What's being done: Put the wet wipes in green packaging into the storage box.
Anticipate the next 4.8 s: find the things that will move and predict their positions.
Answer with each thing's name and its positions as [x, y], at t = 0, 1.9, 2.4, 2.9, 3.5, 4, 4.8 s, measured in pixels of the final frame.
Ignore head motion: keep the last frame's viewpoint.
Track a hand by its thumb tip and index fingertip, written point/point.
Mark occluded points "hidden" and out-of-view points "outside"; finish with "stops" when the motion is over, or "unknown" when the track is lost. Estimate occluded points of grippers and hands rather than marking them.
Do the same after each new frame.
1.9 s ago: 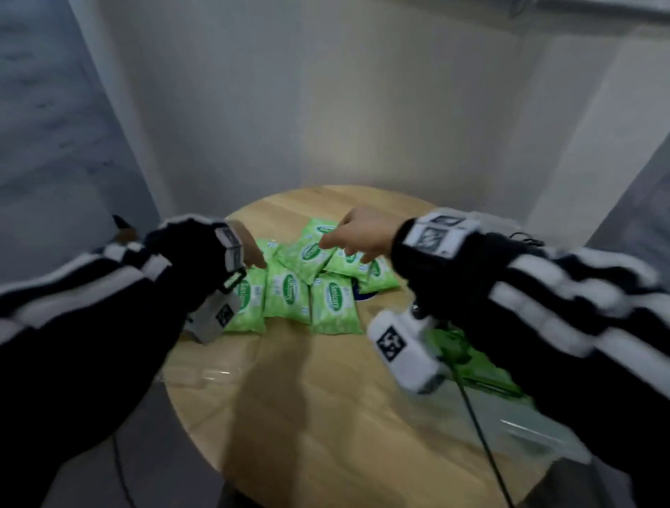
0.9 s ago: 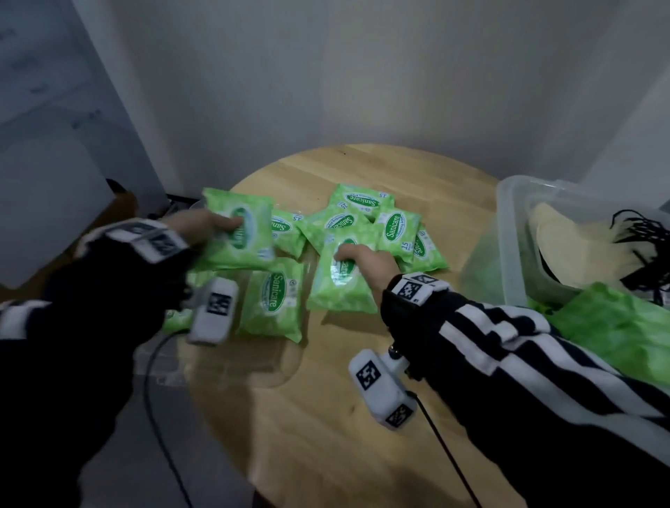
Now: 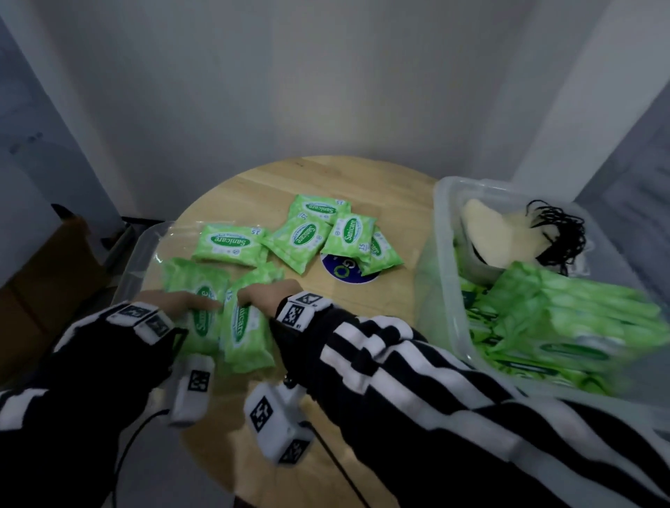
green wet wipes pack: [199, 304] hidden [491, 332] stops
green wet wipes pack: [248, 319] [486, 304] [487, 327] [488, 316] stops
left hand: [221, 315]/[193, 323] [478, 279]/[470, 268] [495, 237]/[495, 250] [510, 267]/[494, 260] [494, 260]/[478, 241] [478, 230]/[475, 239] [303, 223]/[304, 231]
right hand: [239, 299]/[256, 300] [613, 396]/[541, 339] [541, 365]/[506, 337] [573, 359]/[505, 337] [563, 357]/[515, 345] [559, 373]/[510, 350] [530, 384]/[508, 344]

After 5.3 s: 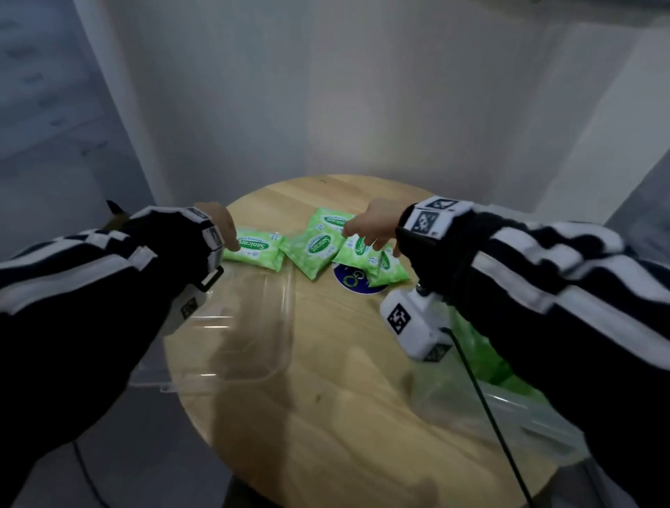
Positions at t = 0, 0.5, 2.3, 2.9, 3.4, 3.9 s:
green wet wipes pack: [254, 248] [260, 246] [310, 219] [546, 170] [516, 204] [498, 224]
green wet wipes pack: [359, 251] [359, 248] [355, 226] [631, 196] outside [590, 346]
green wet wipes pack: [314, 248] [314, 248] [331, 198] hidden hidden hidden
green wet wipes pack: [333, 221] [333, 221] [385, 228] hidden hidden hidden
left hand: [235, 249]/[228, 237] [245, 255]/[254, 223] [326, 208]/[310, 211] [539, 153]/[576, 173] unknown
right hand: [345, 230]/[357, 239] [363, 244]/[369, 245] [364, 234]/[390, 239] outside/[621, 185] outside [655, 377]/[651, 308]

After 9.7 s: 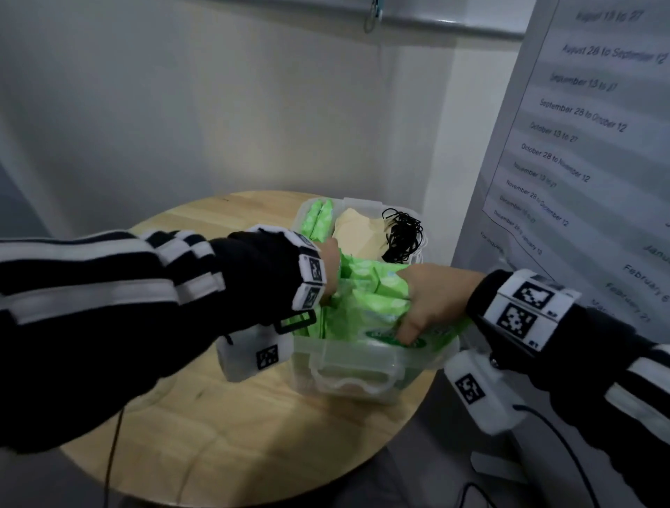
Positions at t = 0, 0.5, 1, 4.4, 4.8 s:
green wet wipes pack: [382, 312] [380, 307] hidden hidden [339, 240]

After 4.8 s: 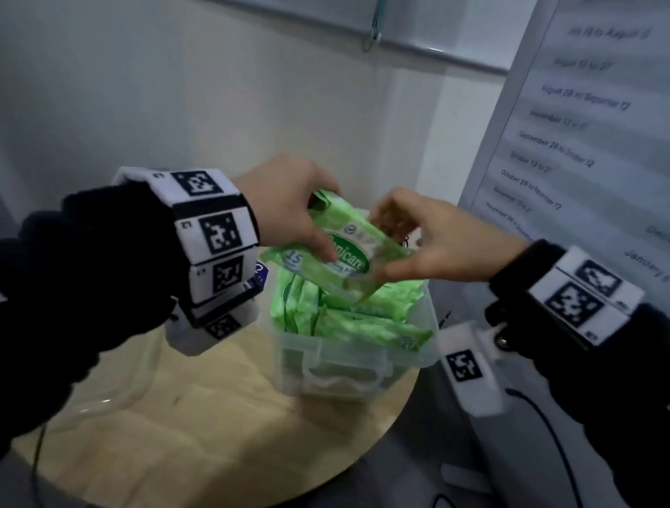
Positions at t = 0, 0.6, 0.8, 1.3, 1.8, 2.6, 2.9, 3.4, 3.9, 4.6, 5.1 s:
green wet wipes pack: [337, 249] [303, 217] [295, 217] [274, 239] [270, 240] [321, 285] [312, 279] [299, 268] [307, 246] [333, 281] [329, 290]
left hand: [348, 260]/[342, 216] [324, 215]/[308, 206] [315, 217]/[304, 208] [293, 234]/[282, 225] [289, 235]/[279, 225] [332, 268]/[311, 256] unknown
right hand: [361, 275]/[365, 230] [367, 307]/[366, 310] [365, 315]/[368, 310] [372, 316]/[362, 308] [362, 313]/[366, 313] [334, 305]/[323, 300] [335, 290]/[344, 262] [360, 296]/[402, 276] [313, 290]/[318, 274] [342, 294]/[341, 300] [347, 299]/[352, 267]

